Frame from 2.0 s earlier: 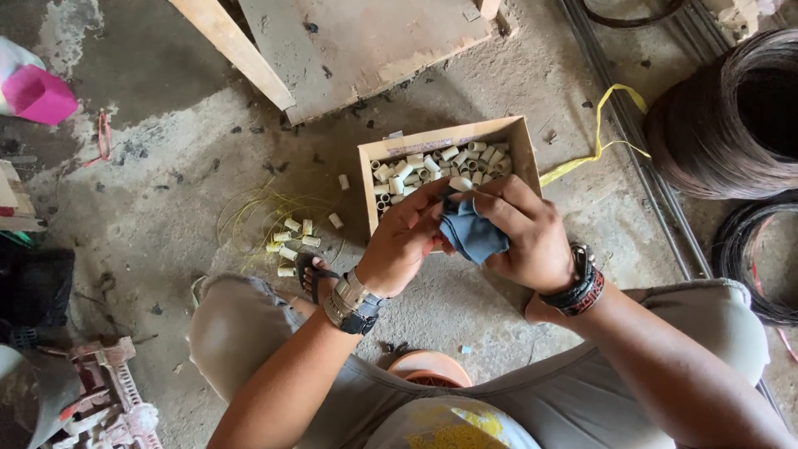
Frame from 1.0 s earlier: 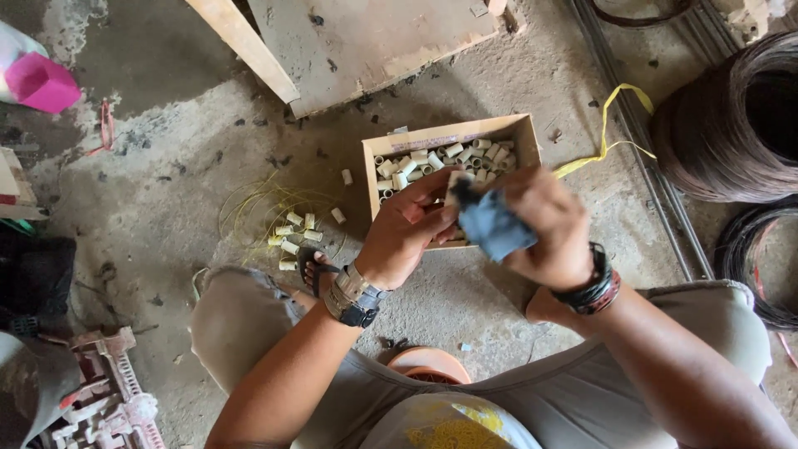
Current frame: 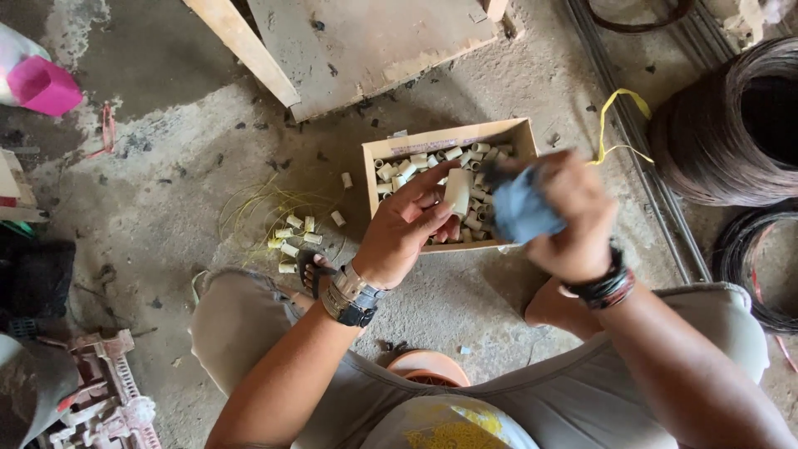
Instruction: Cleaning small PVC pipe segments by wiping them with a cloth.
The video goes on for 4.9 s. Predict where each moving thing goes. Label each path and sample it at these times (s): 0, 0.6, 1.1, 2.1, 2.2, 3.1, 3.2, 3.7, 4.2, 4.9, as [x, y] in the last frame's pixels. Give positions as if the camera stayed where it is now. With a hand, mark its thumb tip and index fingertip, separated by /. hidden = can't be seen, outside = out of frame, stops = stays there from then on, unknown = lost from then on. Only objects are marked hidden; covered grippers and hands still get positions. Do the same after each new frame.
blue-gray cloth: [524, 206] [487, 223] [533, 196] [522, 204] [497, 221] [527, 203] [491, 232] [504, 249] [498, 240] [512, 240]
short white PVC pipe segment: [458, 192] [456, 210] [466, 204] [457, 211] [447, 210] [453, 206] [447, 213] [454, 197] [446, 215] [446, 205]
left hand: [446, 209]/[454, 167] [456, 221]/[469, 192] [458, 233]/[460, 183] [470, 228]/[466, 194] [466, 221]/[460, 194] [463, 215]/[461, 195] [463, 216]/[459, 198] [453, 209]/[461, 200] [464, 219]/[460, 199] [452, 211]/[456, 202]
right hand: [525, 200]/[531, 185] [505, 224]/[468, 189] [532, 182]/[532, 168] [519, 198]/[516, 184] [500, 215]/[501, 200] [515, 190]/[517, 192] [483, 231]/[489, 211] [489, 207]/[475, 206] [484, 243]/[491, 216] [495, 196]/[484, 201]

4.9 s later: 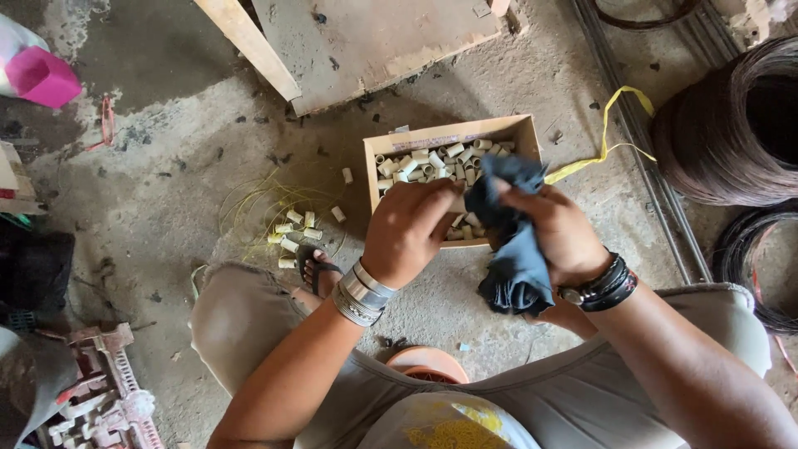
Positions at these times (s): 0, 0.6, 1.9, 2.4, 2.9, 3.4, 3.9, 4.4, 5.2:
blue-gray cloth: [512, 237] [472, 239] [478, 230] [588, 202] [528, 187] [524, 184] [506, 193] [496, 196] [465, 197]
short white PVC pipe segment: [446, 201] [445, 193] [436, 191] [456, 195] [456, 201] [459, 206] [463, 214] [456, 208] [450, 208]
left hand: [452, 207]/[456, 198] [433, 184]/[448, 185] [438, 187]/[439, 167] [464, 196]/[461, 172] [455, 209]/[448, 181] [454, 208]/[453, 181] [444, 211]/[469, 182] [441, 209]/[461, 178] [459, 207]/[452, 195]
right hand: [495, 192]/[485, 197] [466, 251]/[459, 209] [474, 216]/[471, 217] [585, 169]/[598, 173] [547, 197]/[531, 167] [530, 184]/[523, 166] [520, 188]/[515, 170] [499, 177]/[498, 161] [459, 228]/[458, 228]

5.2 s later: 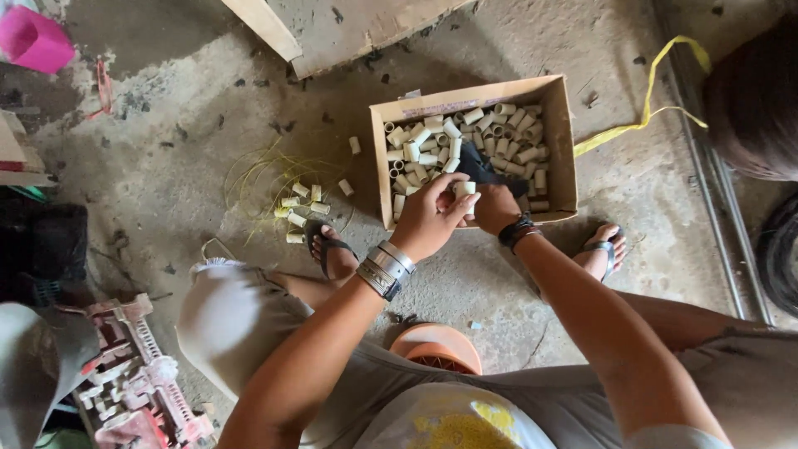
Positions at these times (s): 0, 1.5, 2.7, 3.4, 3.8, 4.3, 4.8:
short white PVC pipe segment: [465, 196] [419, 166] [448, 124] [515, 109] [525, 250] [432, 147] hidden
yellow string threaded with PVC segments: [430, 148] [428, 197] [451, 188] [485, 238] [500, 278] [442, 204] [425, 168]
left hand: [476, 196]/[468, 180] [430, 175]/[422, 163] [452, 134]/[444, 100] [512, 26]/outside [583, 54]/[605, 1] [404, 80]/[417, 74] [425, 226]/[425, 230]
right hand: [476, 206]/[475, 205] [449, 176]/[447, 172] [468, 162]/[469, 167] [534, 130]/[534, 116] [540, 140]/[547, 115] [416, 83]/[415, 80] [431, 211]/[427, 209]

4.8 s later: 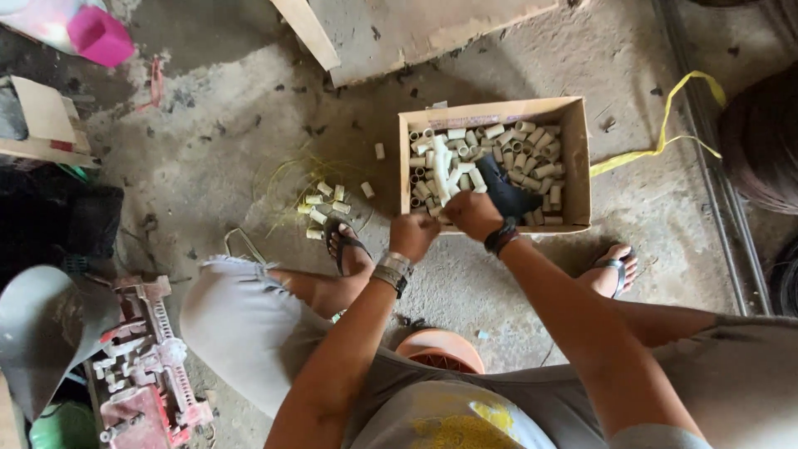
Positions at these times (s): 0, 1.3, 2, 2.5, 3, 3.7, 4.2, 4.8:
blue-gray cloth: [505, 190] [505, 190] [505, 190] [497, 185] [519, 178] [521, 170] [531, 166] [593, 71]
yellow string threaded with PVC segments: [444, 171] [444, 181] [434, 156] stops
short white PVC pipe segment: hidden hidden hidden hidden hidden [490, 135] [501, 130] [539, 76]
left hand: [440, 224]/[439, 228] [402, 240]/[402, 238] [385, 211]/[380, 201] [468, 202]/[465, 201] [495, 147]/[491, 146] [491, 141]/[480, 133] [501, 124]/[497, 120] [532, 66]/[527, 63]
right hand: [446, 212]/[443, 211] [448, 239]/[443, 216] [449, 231]/[444, 221] [499, 185]/[511, 174] [542, 165]/[539, 166] [549, 156]/[545, 163] [562, 138]/[557, 150] [612, 64]/[621, 34]

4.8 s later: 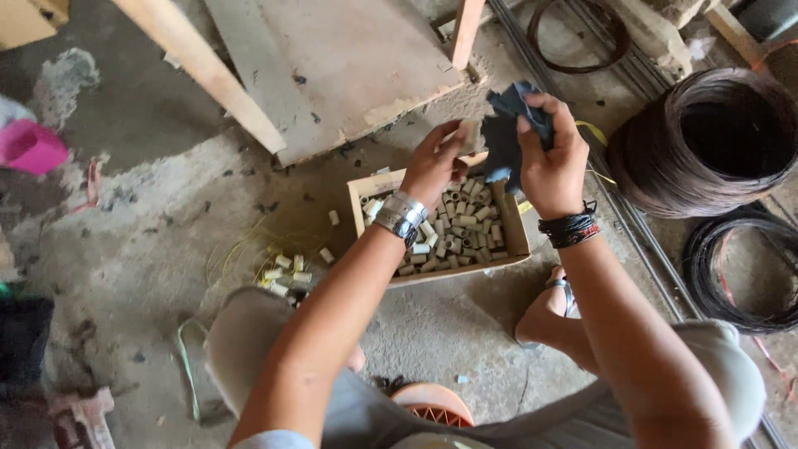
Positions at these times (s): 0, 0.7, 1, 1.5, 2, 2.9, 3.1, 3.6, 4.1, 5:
blue-gray cloth: [511, 132] [474, 212] [453, 218] [422, 193] [435, 192] [486, 185] [438, 212] [444, 196] [437, 208] [476, 194]
short white PVC pipe segment: [468, 135] [462, 203] [446, 200] [421, 196] [429, 198] [443, 202] [444, 207] [447, 220] [460, 175] [446, 195]
left hand: [460, 129]/[456, 123] [473, 214]/[470, 197] [466, 206]/[465, 192] [444, 196]/[442, 179] [448, 220]/[449, 203] [456, 235]/[449, 171] [450, 247]/[445, 185] [446, 242]/[451, 199] [438, 202]/[450, 174] [433, 213]/[446, 173]
right hand: [526, 124]/[528, 101] [503, 202]/[482, 179] [492, 206]/[467, 172] [444, 210]/[432, 169] [458, 214]/[433, 189] [519, 209]/[494, 181] [471, 237]/[446, 208] [483, 205]/[455, 173] [470, 229]/[460, 201] [504, 190]/[507, 182]

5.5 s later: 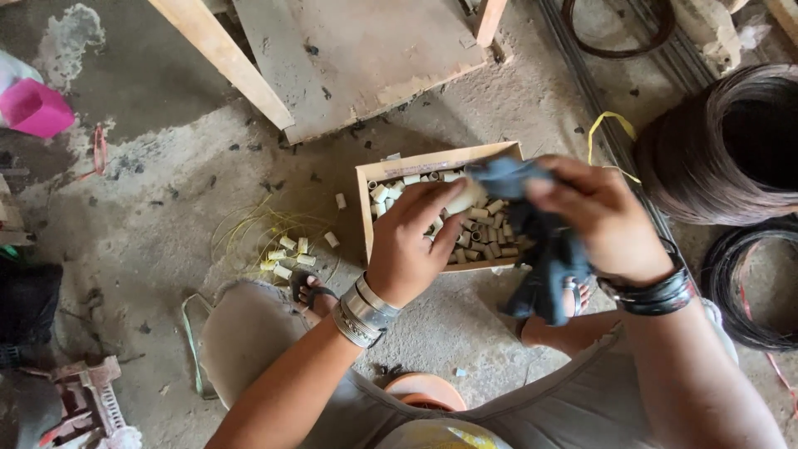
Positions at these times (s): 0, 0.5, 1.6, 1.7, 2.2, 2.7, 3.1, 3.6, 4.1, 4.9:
blue-gray cloth: [539, 231] [500, 220] [521, 189] [521, 193] [467, 220] [496, 199] [484, 224] [470, 215] [511, 175] [490, 231]
short white PVC pipe segment: [465, 196] [468, 198] [443, 182] [448, 191] [458, 201] [467, 211] [460, 222] [459, 210] [457, 197] [447, 205]
left hand: [458, 214]/[459, 178] [475, 226]/[463, 182] [457, 216]/[440, 164] [462, 220]/[445, 171] [473, 226]/[472, 195] [476, 250]/[459, 187] [475, 242]/[461, 183] [475, 250]/[466, 202] [463, 227]/[460, 178] [442, 212]/[458, 189]
right hand: [532, 189]/[519, 194] [483, 193]/[488, 164] [525, 182]/[514, 163] [539, 173]/[524, 151] [477, 231]/[451, 222] [498, 184]/[482, 174] [511, 225]/[496, 197] [485, 219]/[466, 197] [525, 160]/[514, 143] [483, 210]/[472, 199]

